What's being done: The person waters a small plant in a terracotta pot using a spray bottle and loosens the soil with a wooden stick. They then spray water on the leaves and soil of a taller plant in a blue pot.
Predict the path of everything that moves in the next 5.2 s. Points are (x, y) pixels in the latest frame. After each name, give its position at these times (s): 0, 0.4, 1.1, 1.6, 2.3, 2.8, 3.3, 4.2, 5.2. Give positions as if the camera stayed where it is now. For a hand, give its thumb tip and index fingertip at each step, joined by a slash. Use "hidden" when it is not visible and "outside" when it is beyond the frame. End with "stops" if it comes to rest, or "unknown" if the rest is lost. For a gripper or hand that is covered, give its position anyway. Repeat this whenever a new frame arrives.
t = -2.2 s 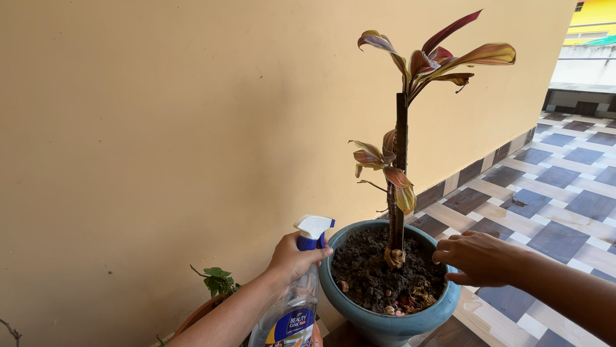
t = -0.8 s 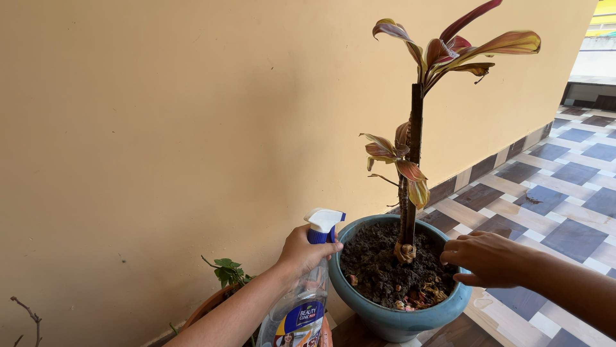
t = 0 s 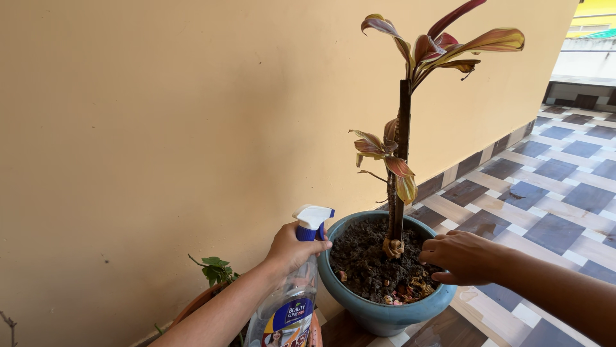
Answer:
clear spray bottle with blue and white nozzle: (293, 288) (293, 289) (307, 265) (308, 265) (304, 274) (303, 274) (305, 281) (307, 286) (308, 291)
left hand: (330, 245)/(324, 239) (330, 246)/(324, 241) (331, 247)/(326, 239) (332, 245)/(327, 239) (331, 245)/(326, 239) (332, 245)/(326, 241) (340, 248)/(334, 242) (343, 256)/(337, 249) (341, 256)/(336, 250)
right hand: (433, 279)/(428, 263) (431, 278)/(429, 262) (424, 161)/(430, 163) (407, 187)/(408, 191) (416, 195)/(412, 194) (411, 200)/(410, 201) (391, 223)/(386, 225) (365, 228)/(364, 225) (366, 230)/(361, 226)

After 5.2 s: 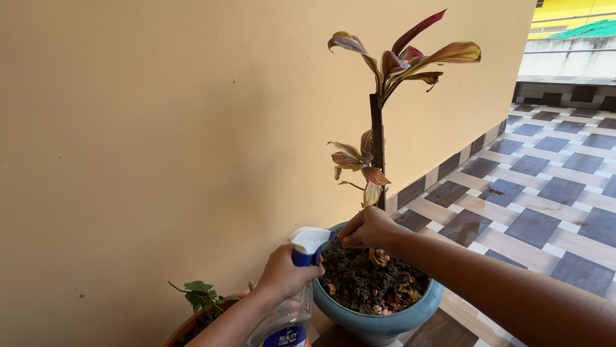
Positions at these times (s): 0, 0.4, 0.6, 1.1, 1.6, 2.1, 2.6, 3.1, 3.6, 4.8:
right hand: (345, 242)/(341, 238) (345, 238)/(345, 234) (351, 239)/(349, 233) (400, 238)/(392, 238) (407, 231)/(396, 228) (409, 214)/(399, 206) (401, 216)/(399, 214) (413, 206)/(415, 208) (424, 195)/(420, 201) (425, 202)/(426, 204)

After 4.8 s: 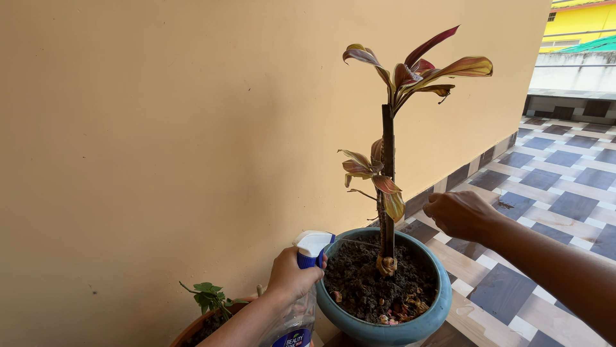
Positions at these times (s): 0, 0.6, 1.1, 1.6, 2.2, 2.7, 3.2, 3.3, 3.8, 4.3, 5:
right hand: (436, 214)/(437, 216) (431, 222)/(429, 219) (431, 223)/(437, 224) (425, 231)/(416, 222) (426, 227)/(427, 224) (427, 223)/(428, 221) (427, 222)/(426, 220) (426, 222)/(424, 219) (426, 224)/(423, 222) (430, 228)/(424, 223) (432, 236)/(425, 230)

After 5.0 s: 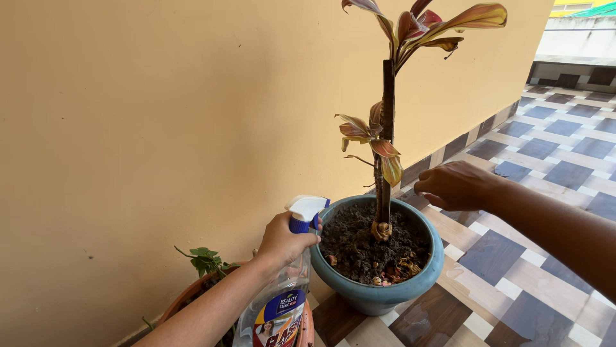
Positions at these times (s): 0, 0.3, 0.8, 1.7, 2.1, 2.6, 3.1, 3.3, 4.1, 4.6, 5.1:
right hand: (428, 199)/(421, 194) (424, 201)/(418, 197) (415, 206)/(413, 203) (411, 215)/(412, 212) (409, 217)/(409, 215) (417, 215)/(417, 212) stops

